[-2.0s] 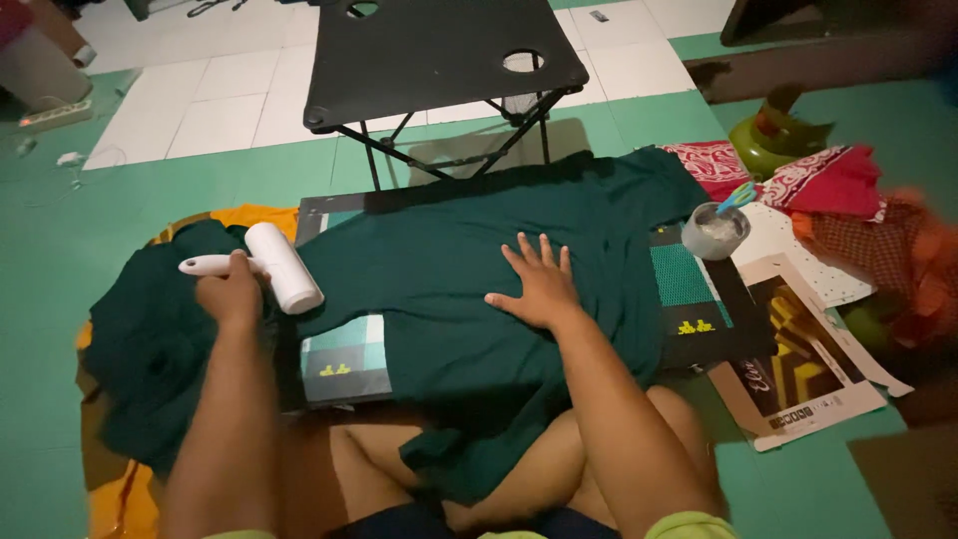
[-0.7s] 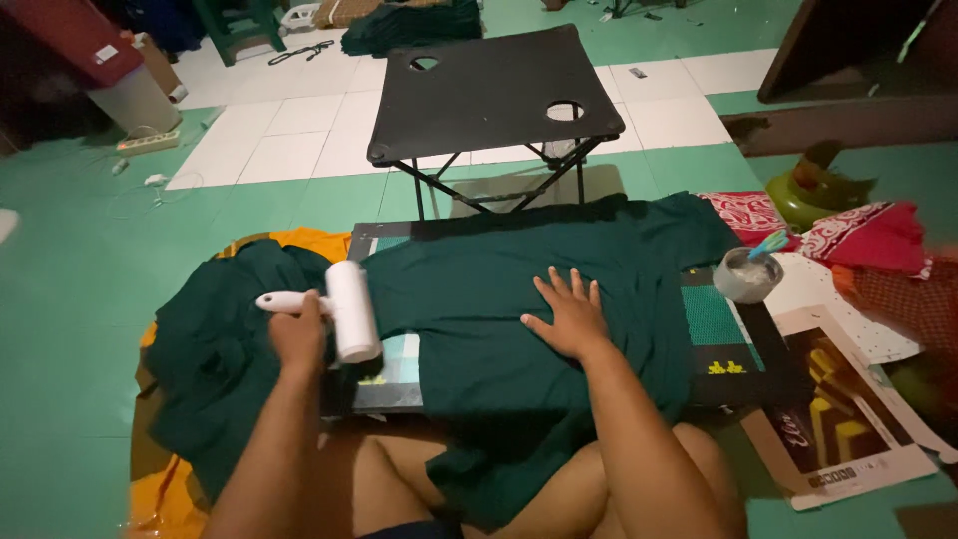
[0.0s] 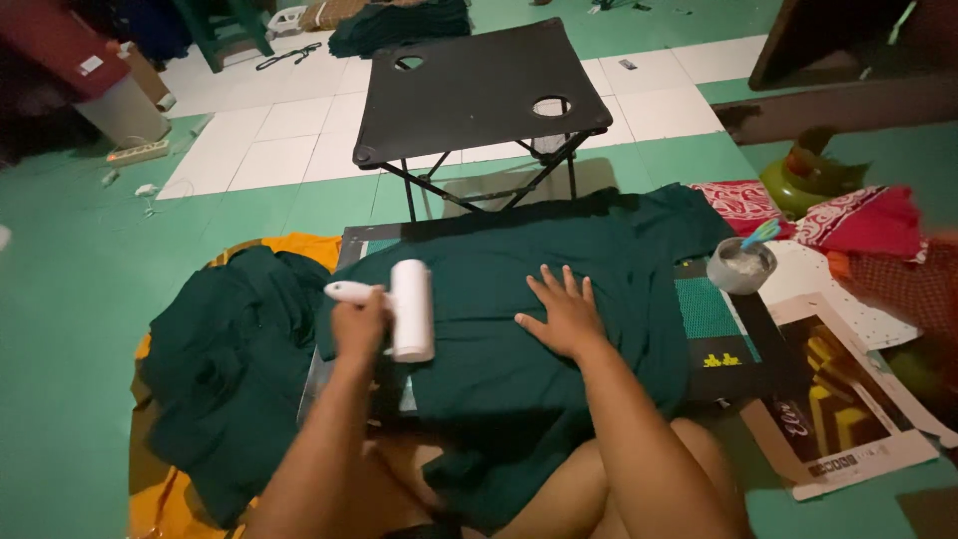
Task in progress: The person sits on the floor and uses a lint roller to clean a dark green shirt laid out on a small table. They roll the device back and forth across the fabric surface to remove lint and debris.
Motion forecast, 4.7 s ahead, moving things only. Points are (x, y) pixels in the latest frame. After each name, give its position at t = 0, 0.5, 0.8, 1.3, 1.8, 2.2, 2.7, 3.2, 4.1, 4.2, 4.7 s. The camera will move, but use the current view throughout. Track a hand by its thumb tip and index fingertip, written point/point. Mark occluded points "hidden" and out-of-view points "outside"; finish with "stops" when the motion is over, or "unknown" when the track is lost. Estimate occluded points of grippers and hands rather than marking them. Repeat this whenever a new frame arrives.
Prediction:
white lint roller: (404, 308) (353, 308) (482, 320) (370, 330) (428, 373) (443, 306) (428, 275) (421, 252) (376, 300) (424, 294) (458, 281)
dark green shirt: (509, 314) (509, 315) (520, 317) (507, 317) (510, 317) (505, 321) (496, 312) (494, 297) (505, 304) (495, 298) (510, 290)
left hand: (384, 293)/(379, 308) (324, 296)/(319, 310) (459, 296)/(452, 311) (345, 317)/(338, 332) (428, 311)/(438, 339) (406, 257)/(425, 278) (392, 230)/(416, 249) (394, 207)/(413, 225) (297, 276)/(340, 284) (344, 271)/(380, 273) (405, 244)/(430, 259)
right hand: (520, 318)/(530, 282) (520, 319)/(530, 283) (518, 318)/(529, 282) (517, 319)/(528, 283) (521, 319)/(529, 282) (517, 308)/(531, 275) (517, 254)/(532, 225) (514, 236)/(529, 211) (437, 352)/(435, 346) (509, 315)/(510, 304) (533, 309)/(537, 291)

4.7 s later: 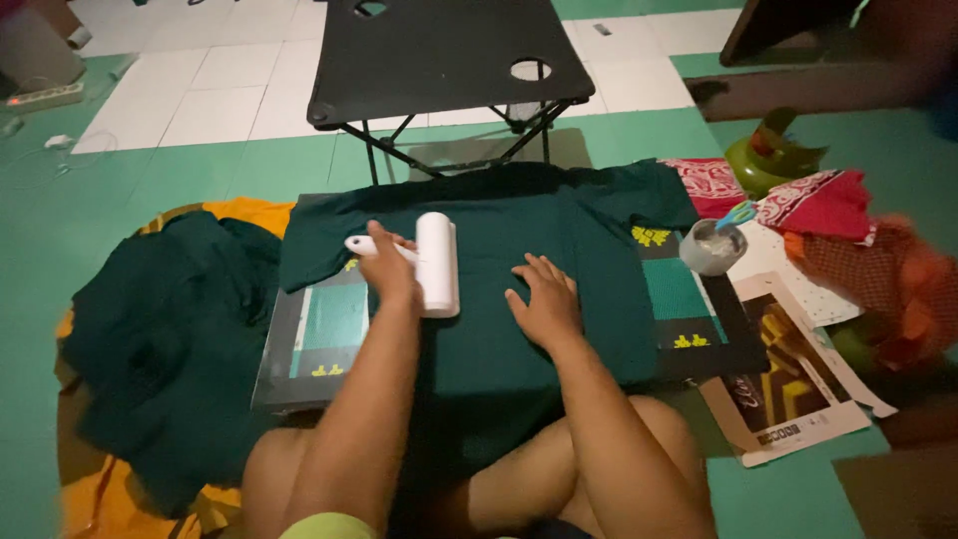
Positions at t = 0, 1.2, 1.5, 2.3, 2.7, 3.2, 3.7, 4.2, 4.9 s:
white lint roller: (431, 264) (392, 281) (374, 282) (425, 257) (404, 277) (416, 248) (487, 226) stops
dark green shirt: (486, 273) (485, 279) (482, 277) (489, 278) (486, 280) (486, 280) (487, 288) (466, 301) (458, 290)
left hand: (371, 221)/(399, 238) (320, 245)/(347, 255) (299, 248)/(326, 255) (357, 207)/(386, 226) (369, 217)/(383, 242) (334, 202)/(367, 213) (454, 235)/(430, 239) (410, 293)/(388, 268) (388, 259)/(372, 243)
right hand: (510, 293)/(514, 273) (506, 294)/(510, 270) (507, 295)/(515, 264) (502, 300)/(510, 267) (500, 307)/(513, 269) (503, 306)/(515, 267) (540, 288)/(535, 262) (522, 284)/(531, 252) (527, 256)/(523, 224)

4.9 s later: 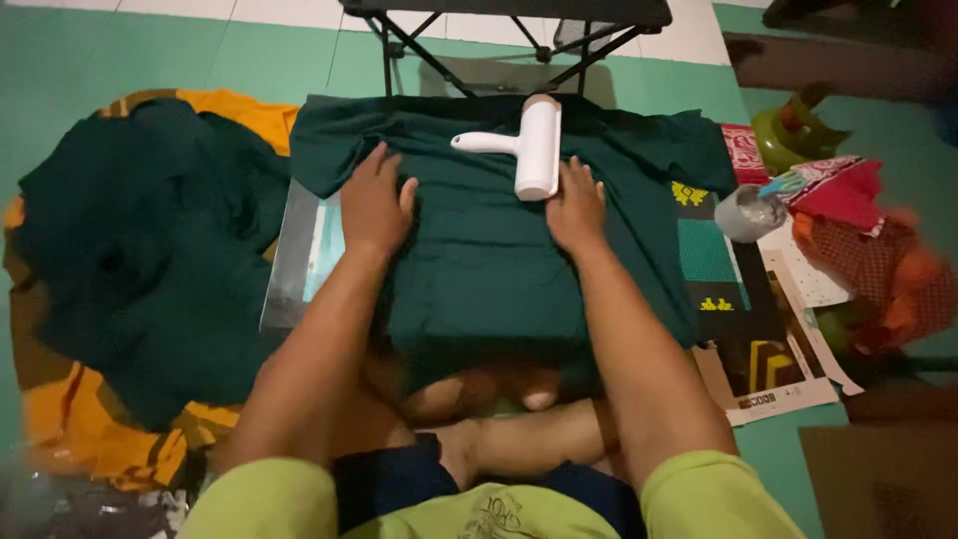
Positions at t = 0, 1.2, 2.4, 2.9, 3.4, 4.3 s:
dark green shirt: (482, 225) (512, 228) (518, 231) (515, 234) (517, 232) (524, 224)
left hand: (415, 180)/(397, 159) (453, 175)/(411, 154) (436, 226)/(396, 193) (430, 268)/(381, 197) (455, 211)/(415, 157) (523, 126)/(504, 132)
right hand: (557, 198)/(557, 162) (574, 254)/(596, 214) (598, 238)/(629, 196) (596, 257)/(632, 196) (581, 240)/(607, 201) (582, 237)/(605, 201)

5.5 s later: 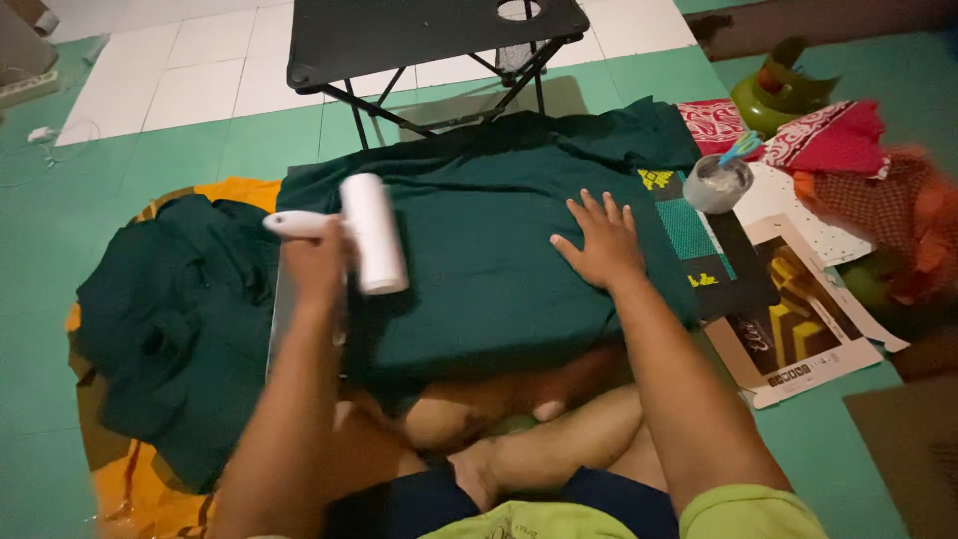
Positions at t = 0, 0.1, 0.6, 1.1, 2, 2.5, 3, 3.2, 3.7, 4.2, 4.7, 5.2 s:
white lint roller: (365, 232) (423, 231) (368, 250) (433, 245) (425, 262) (408, 270) (401, 273) (485, 277) (344, 303) (389, 211) (379, 182) (381, 163)
left hand: (335, 220)/(340, 234) (393, 217)/(393, 231) (347, 242)/(345, 250) (405, 233)/(407, 251) (395, 252)/(397, 267) (383, 264)/(384, 276) (368, 269)/(376, 281) (461, 261)/(469, 285) (311, 299)/(311, 312) (352, 223)/(372, 231) (342, 194)/(362, 202) (346, 173)/(363, 183)
right hand: (555, 239)/(570, 204) (555, 239)/(571, 205) (553, 237)/(569, 203) (553, 236)/(569, 202) (555, 237)/(570, 206) (555, 239)/(570, 205) (554, 240)/(570, 207) (555, 236)/(569, 204) (554, 240)/(569, 205) (552, 233)/(564, 197) (546, 196)/(554, 162) (541, 179)/(550, 147)

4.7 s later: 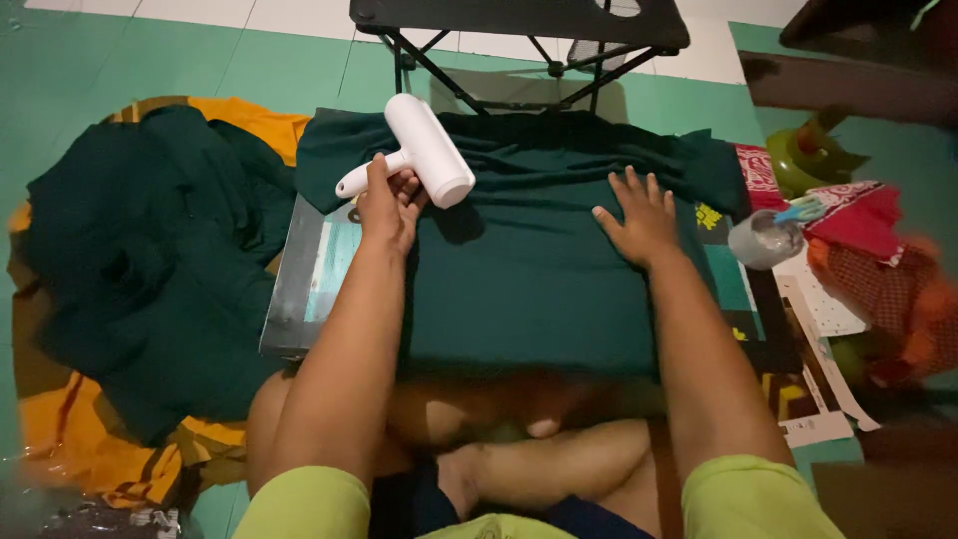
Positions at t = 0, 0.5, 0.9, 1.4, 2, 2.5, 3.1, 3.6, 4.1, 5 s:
white lint roller: (424, 153) (429, 132) (438, 163) (405, 222) (520, 247) (378, 256) (514, 274) (354, 271) (531, 291) (490, 285)
dark green shirt: (521, 243) (524, 231) (524, 236) (532, 243) (556, 245) (531, 247) (553, 247) (537, 248) (558, 245) (545, 247)
left hand: (380, 157)/(397, 170) (388, 134)/(402, 148) (397, 157)/(403, 166) (390, 207)/(380, 212) (508, 230)/(492, 244) (358, 243)/(346, 254) (507, 259)/(495, 275) (329, 261)/(315, 265) (522, 274)/(508, 286) (476, 277)/(461, 281)
right hand: (596, 211)/(611, 177) (594, 192)/(609, 159) (567, 236)/(581, 205) (566, 278)/(583, 242) stops

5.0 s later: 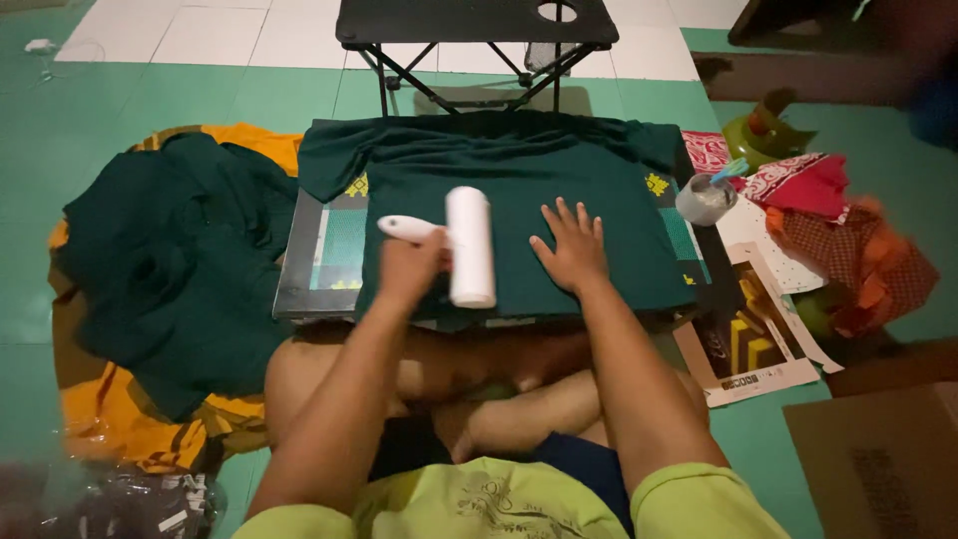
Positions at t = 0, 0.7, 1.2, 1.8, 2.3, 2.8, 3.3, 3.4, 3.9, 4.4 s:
white lint roller: (463, 246) (320, 262) (455, 244) (326, 237) (452, 235) (320, 250) (463, 241) (433, 243) (313, 244) (459, 250)
left hand: (449, 237)/(439, 246) (302, 251)/(289, 264) (441, 228)/(434, 246) (293, 229)/(301, 240) (438, 222)/(431, 237) (288, 243)/(294, 255) (444, 224)/(438, 240) (414, 230)/(409, 242) (279, 236)/(285, 248) (437, 235)/(434, 248)

